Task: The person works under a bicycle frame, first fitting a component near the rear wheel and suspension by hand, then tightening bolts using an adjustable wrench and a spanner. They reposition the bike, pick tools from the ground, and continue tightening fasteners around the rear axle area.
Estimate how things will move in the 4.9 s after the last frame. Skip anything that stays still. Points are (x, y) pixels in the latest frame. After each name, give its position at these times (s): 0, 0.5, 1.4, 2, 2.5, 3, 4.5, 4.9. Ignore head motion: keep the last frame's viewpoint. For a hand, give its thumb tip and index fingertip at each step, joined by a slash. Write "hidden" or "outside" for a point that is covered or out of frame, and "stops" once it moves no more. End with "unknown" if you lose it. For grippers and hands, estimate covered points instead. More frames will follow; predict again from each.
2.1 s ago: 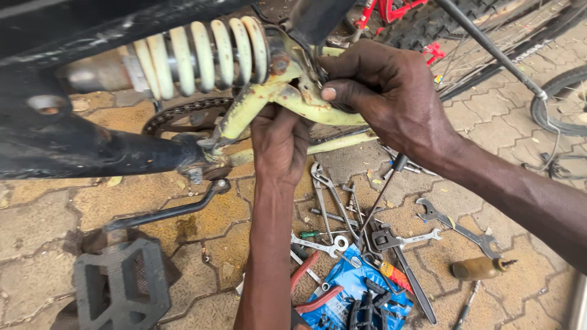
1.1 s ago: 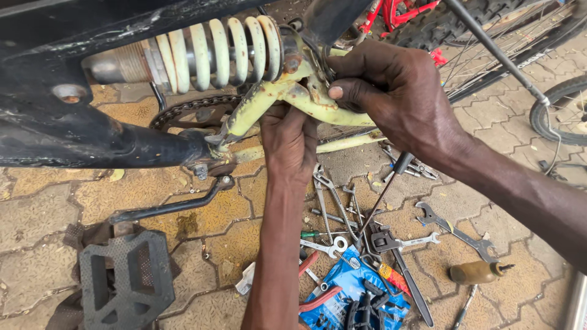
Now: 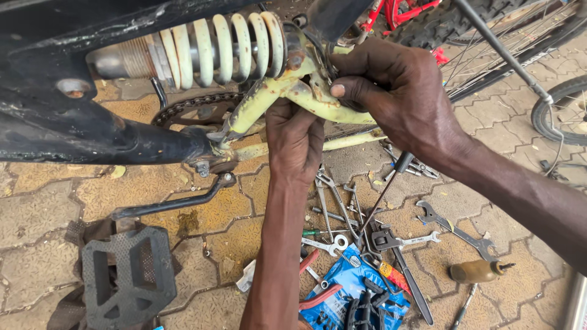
left hand: (316, 102)/(304, 83) (291, 101)/(294, 83) (304, 102)/(300, 83) (304, 94)/(304, 85) (304, 91)/(305, 80) (308, 95)/(306, 82) stops
right hand: (338, 89)/(334, 65) (334, 89)/(332, 66) (340, 87)/(337, 78) (337, 90)/(338, 58) (339, 106)/(333, 63) stops

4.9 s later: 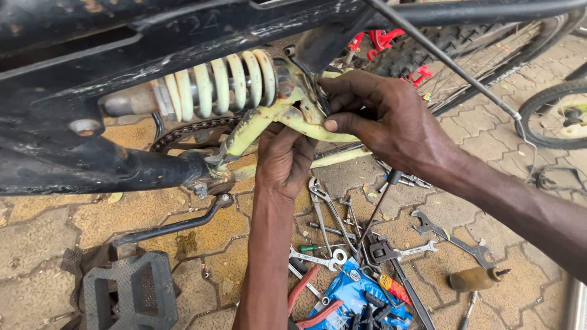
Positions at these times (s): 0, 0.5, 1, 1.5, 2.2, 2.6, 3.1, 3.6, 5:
curved black brake caliper: (317, 92) (314, 89) hidden hidden (318, 98) (330, 108) (325, 101) (322, 101) (319, 102)
left hand: (299, 118)/(297, 107) (298, 117)/(298, 105) (295, 117)/(297, 108) (295, 115)/(297, 106) (293, 119)/(291, 108) (303, 126)/(297, 112) (305, 126)/(302, 114) (297, 123)/(298, 116) (358, 134)/(328, 118)
right hand: (331, 125)/(323, 84) (327, 127)/(321, 88) (328, 116)/(346, 126) (327, 116)/(332, 123) (327, 91)/(321, 90) (347, 124)/(346, 122) (292, 268)/(287, 258) (288, 269)/(292, 260) (318, 265)/(317, 250)

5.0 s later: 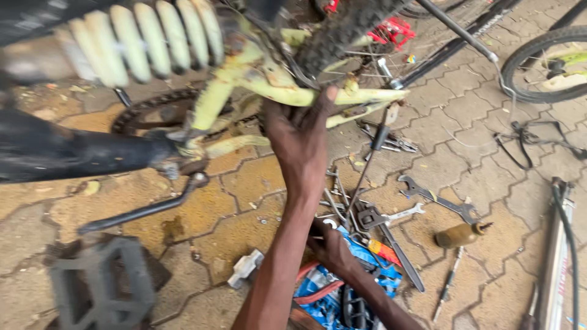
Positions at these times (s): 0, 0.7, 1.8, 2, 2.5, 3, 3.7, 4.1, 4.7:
curved black brake caliper: (286, 60) (275, 60) (279, 46) (277, 42) hidden hidden hidden hidden (279, 67)
small silver combination spanner: hidden (319, 253) (355, 228) stops
left hand: (330, 93)/(299, 78) (270, 93)/(263, 92) (281, 78)/(268, 63) (273, 72)/(270, 58) (266, 94)/(269, 78) (288, 157)/(290, 164) (310, 184)/(311, 192) (297, 186)/(298, 191) (351, 224)/(341, 193)
right hand: (307, 235)/(305, 221) (320, 246)/(317, 243) (301, 62)/(297, 38) (300, 61)/(295, 39) (391, 129)/(389, 124) (320, 242)/(319, 228) (376, 285)/(364, 267) (365, 254)/(357, 229) (343, 198)/(338, 197)

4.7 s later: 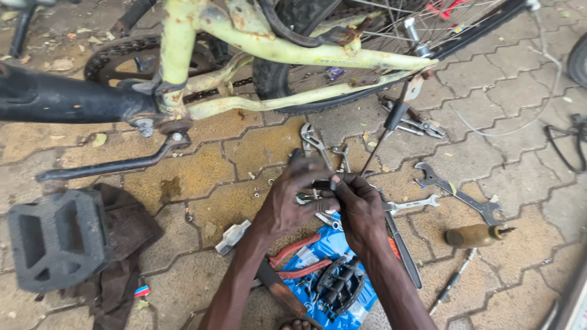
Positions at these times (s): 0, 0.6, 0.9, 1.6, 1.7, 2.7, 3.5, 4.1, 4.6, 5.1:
curved black brake caliper: (273, 23) (273, 23) (273, 23) (273, 23) (273, 23) (273, 23) (273, 23) (273, 23) (268, 11) (267, 12)
black rubber brake pad: (321, 184) (301, 170) (301, 170) (299, 164) (305, 164) (337, 37) (342, 28) (343, 23) (346, 12) (349, 13)
left hand: (338, 208)/(331, 173) (312, 173)/(311, 173) (309, 171)/(309, 175) (300, 163)/(301, 165) (301, 162)/(302, 159) (305, 37)/(327, 31) (304, 29)/(339, 24) (322, 70)/(316, 51) (342, 42)/(339, 36) (336, 45)/(328, 30)
right hand: (337, 179)/(333, 177) (321, 182)/(311, 178) (320, 180)/(310, 178) (338, 187)/(332, 186) (340, 180)/(325, 183) (351, 19)/(345, 2) (343, 188)/(335, 178) (348, 192)/(342, 188) (324, 224)/(323, 219) (374, 136)/(369, 125)

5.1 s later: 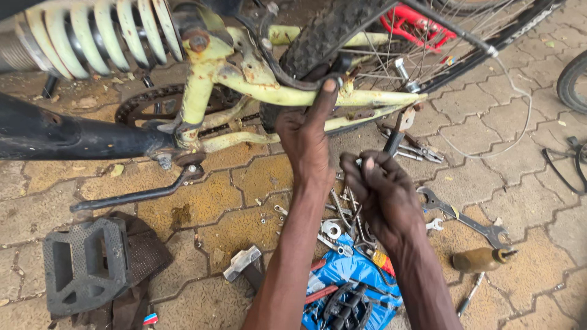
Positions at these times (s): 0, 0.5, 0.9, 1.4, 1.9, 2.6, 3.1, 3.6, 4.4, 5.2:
small silver nut: (359, 162) hidden hidden hidden (338, 82) (340, 80) (337, 81) (340, 81) (339, 80) (334, 81)
left hand: (331, 89)/(324, 76) (324, 88)/(331, 88) (322, 89)/(325, 84) (322, 84)/(329, 84) (327, 90)/(323, 79) (327, 91)/(318, 76) (328, 90)/(321, 79) (328, 88)/(323, 77) (327, 90)/(321, 73) (325, 94)/(318, 78)
right hand: (371, 164)/(365, 155) (343, 136)/(338, 123) (346, 127)/(338, 115) (332, 149)/(329, 134) (347, 85)/(352, 82) (349, 91)/(359, 89) (345, 91)/(349, 76) (344, 93)/(351, 78) (337, 115)/(346, 94) (341, 78)/(362, 73)

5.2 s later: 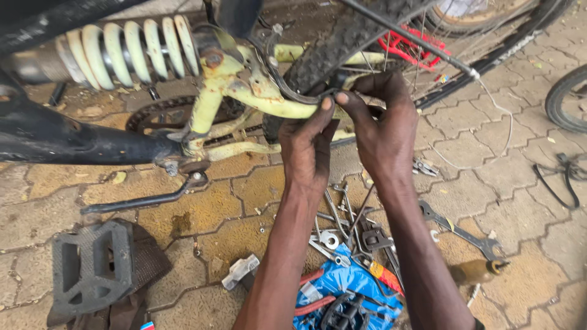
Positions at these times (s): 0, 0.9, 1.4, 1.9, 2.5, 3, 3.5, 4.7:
small silver combination spanner: (322, 250) (322, 250) (322, 250) (322, 250) (322, 250) (322, 250) (322, 250) (394, 125)
left hand: (325, 108)/(319, 93) (302, 99)/(324, 84) (306, 100)/(325, 88) (306, 99)/(320, 92) (305, 99)/(322, 93) (306, 96)/(319, 83) (314, 101)/(305, 128) (302, 94)/(315, 92)
right hand: (341, 94)/(361, 89) (339, 95)/(350, 89) (331, 94)/(343, 90) (334, 91)/(346, 83) (334, 93)/(344, 94) (333, 94)/(341, 88) (341, 201)/(337, 196) (396, 144)/(391, 140)

